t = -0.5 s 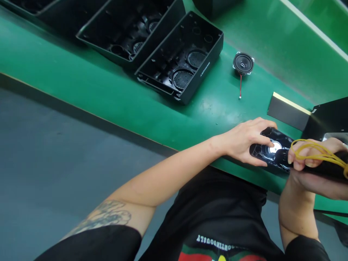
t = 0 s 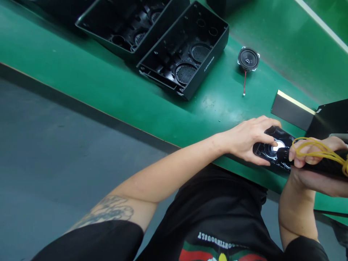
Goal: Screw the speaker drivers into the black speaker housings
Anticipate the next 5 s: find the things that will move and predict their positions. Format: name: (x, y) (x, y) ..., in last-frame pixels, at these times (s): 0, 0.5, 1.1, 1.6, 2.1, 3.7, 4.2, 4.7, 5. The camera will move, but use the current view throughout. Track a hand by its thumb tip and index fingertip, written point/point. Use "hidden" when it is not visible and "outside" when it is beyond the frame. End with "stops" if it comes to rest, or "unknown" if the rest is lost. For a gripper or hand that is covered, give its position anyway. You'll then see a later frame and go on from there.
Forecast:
black speaker housing with two drivers: (282, 150) (280, 150) (280, 151) (283, 155) (311, 63) (347, 83) stops
black speaker housing: (184, 51) (184, 51) (184, 51) (184, 51) (184, 51) (242, 117) (241, 135) (243, 133) (246, 138)
speaker driver with red wire: (249, 59) (249, 59) (249, 59) (249, 59) (249, 59) (249, 59) (257, 67) (264, 74) (267, 98)
left hand: (269, 164)/(277, 150) (269, 166)/(277, 151) (266, 169)/(276, 151) (240, 164)/(237, 147) (284, 74)/(274, 72) (229, 140)/(230, 140) (233, 155)/(229, 154) (232, 152)/(227, 154) (236, 155)/(232, 152)

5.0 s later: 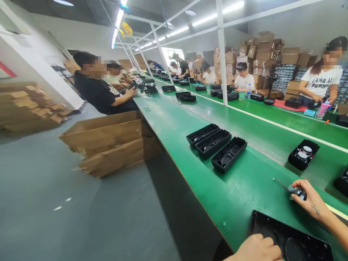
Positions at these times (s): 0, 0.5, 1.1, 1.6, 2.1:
black speaker housing: (288, 241) (297, 250) (288, 238) stops
speaker driver with red wire: (297, 192) (304, 197) (303, 241) (299, 240) (298, 238)
left hand: outside outside/(285, 234) outside/(280, 212) stops
right hand: (293, 193)/(292, 187) (302, 197)/(301, 192) (308, 257)/(302, 235) (302, 254)/(300, 237) (302, 254)/(300, 238)

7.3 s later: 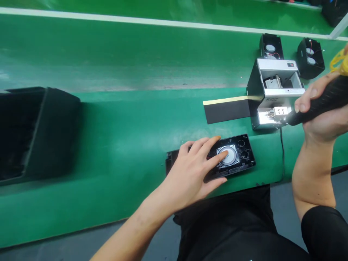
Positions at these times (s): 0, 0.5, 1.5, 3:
black electric screwdriver with yellow cord: (327, 99) (304, 98) (245, 96) (321, 114)

